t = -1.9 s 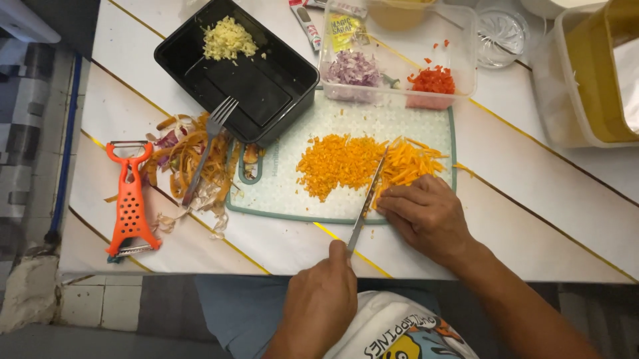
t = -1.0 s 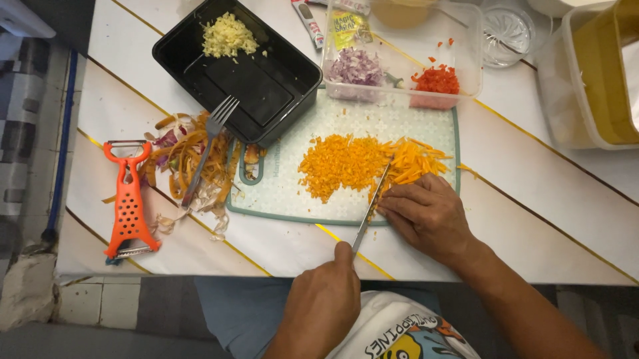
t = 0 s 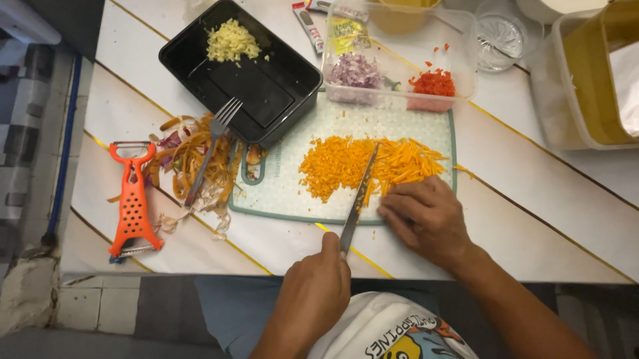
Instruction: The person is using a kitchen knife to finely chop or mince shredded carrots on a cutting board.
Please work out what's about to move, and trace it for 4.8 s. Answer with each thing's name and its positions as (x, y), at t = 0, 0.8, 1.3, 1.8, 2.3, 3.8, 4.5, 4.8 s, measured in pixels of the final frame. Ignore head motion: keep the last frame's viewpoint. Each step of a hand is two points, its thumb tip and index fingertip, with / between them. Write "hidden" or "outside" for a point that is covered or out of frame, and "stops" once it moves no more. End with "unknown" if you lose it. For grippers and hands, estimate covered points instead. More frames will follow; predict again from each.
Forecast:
kitchen knife: (355, 211) (368, 217) (372, 208) (369, 215) (362, 222) (318, 213) (308, 223) (339, 235)
bunch of shredded carrot strips: (410, 168) (417, 168) (417, 163) (417, 163) (422, 163) (392, 177) (415, 174) (401, 175)
left hand: (343, 258)/(336, 260) (352, 266)/(350, 263) (366, 242)/(359, 246) (364, 244)/(357, 248) (357, 250)/(353, 262) (277, 241)/(284, 232) (288, 283)/(286, 274) (327, 287)/(321, 283)
right hand: (379, 206)/(383, 205) (380, 206)/(382, 203) (407, 184)/(408, 175) (397, 189)/(399, 186) (401, 212)/(365, 194) (372, 182)/(343, 177) (396, 188)/(398, 143) (378, 206)/(387, 141)

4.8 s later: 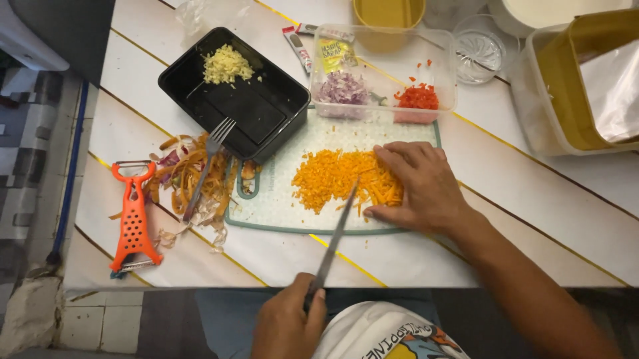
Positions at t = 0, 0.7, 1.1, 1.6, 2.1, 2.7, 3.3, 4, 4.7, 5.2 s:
kitchen knife: (333, 244) (324, 226) (321, 225) (327, 228) (354, 230) (354, 226) (359, 224) (366, 218) (370, 213) (364, 202)
bunch of shredded carrot strips: (389, 183) (389, 183) (395, 182) (394, 181) (398, 186) (396, 189) (397, 192) (400, 192) stops
left hand: (322, 296)/(316, 292) (315, 274)/(309, 270) (313, 276)/(307, 277) (319, 277)/(315, 277) (345, 278)/(341, 276) (348, 277)/(340, 281) (344, 279)/(350, 271) (352, 278)/(353, 268) (356, 273)/(359, 262) (352, 258)/(354, 252)
right hand: (370, 214)/(376, 152) (365, 216)/(374, 168) (379, 191)/(386, 177) (375, 189)/(379, 184) (381, 196)/(383, 174) (382, 191)/(379, 179) (383, 190)/(380, 185) (381, 190)/(385, 189) (383, 191)/(389, 191) (386, 189)/(388, 189)

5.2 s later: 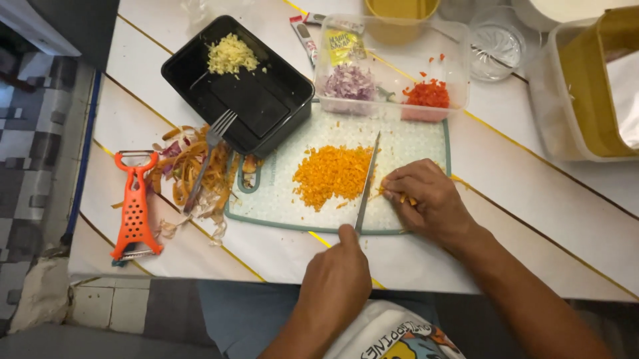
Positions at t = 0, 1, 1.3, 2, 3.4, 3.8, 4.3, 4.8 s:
kitchen knife: (363, 202) (368, 206) (365, 212) (356, 211) (314, 209) (306, 210) (309, 208) (305, 213)
bunch of shredded carrot strips: (403, 197) (399, 195) (395, 192) (401, 185) (395, 188) stops
left hand: (349, 259)/(351, 253) (347, 264)/(355, 257) (344, 268)/(351, 256) (347, 258)/(343, 256) (310, 255)/(305, 261) (304, 259)/(298, 265) (306, 256)/(300, 260) (301, 258)/(296, 266)
right hand: (386, 191)/(388, 190) (382, 196)/(385, 184) (385, 185)/(381, 189) (389, 188)/(389, 171) (405, 249)/(394, 246) (426, 206)/(387, 200) (395, 243)/(380, 246) (365, 253)/(357, 251)

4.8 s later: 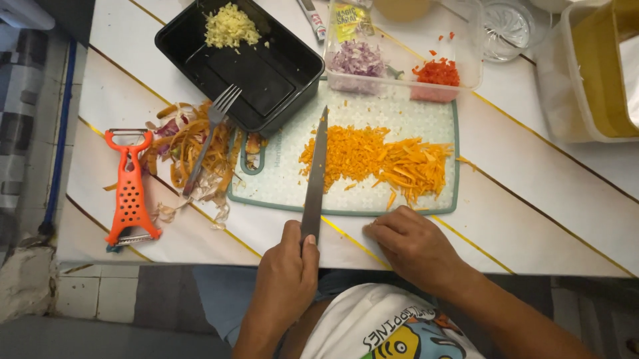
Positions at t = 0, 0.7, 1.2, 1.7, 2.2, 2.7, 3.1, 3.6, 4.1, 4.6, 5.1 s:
kitchen knife: (315, 193) (320, 201) (325, 204) (352, 211) (347, 204) (356, 202) (365, 197) (361, 195) (373, 193) (367, 200) (373, 194)
left hand: (311, 239)/(306, 248) (317, 247)/(311, 251) (322, 248)/(314, 252) (343, 258)/(336, 260) (341, 250)/(333, 250) (350, 250)/(343, 254) (360, 243)/(353, 247) (357, 246)/(348, 251) (363, 244)/(358, 249) stops
right hand: (376, 234)/(368, 232) (422, 178)/(393, 172) (389, 185)/(393, 188) (391, 198)/(411, 137) (390, 172)/(389, 145) (388, 176)/(395, 150) (391, 165)/(394, 154) (390, 183)/(394, 155) (397, 173)/(396, 156) (392, 187)/(394, 158) (395, 170)/(396, 161)

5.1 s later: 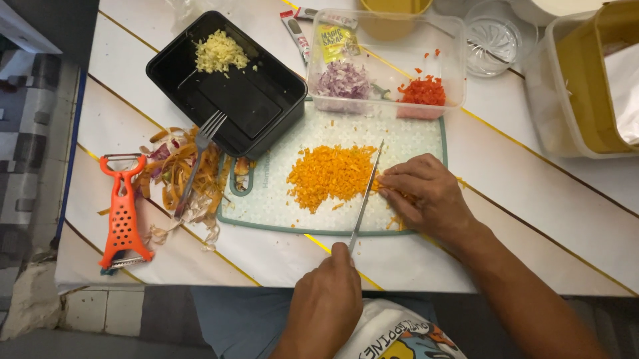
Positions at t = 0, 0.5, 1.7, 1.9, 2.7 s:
left hand: (351, 266)/(345, 271) (345, 266)/(351, 260) stops
right hand: (379, 190)/(380, 181) (383, 187)/(385, 182) (387, 186)/(389, 176) (387, 189)/(392, 172) (381, 203)/(386, 182)

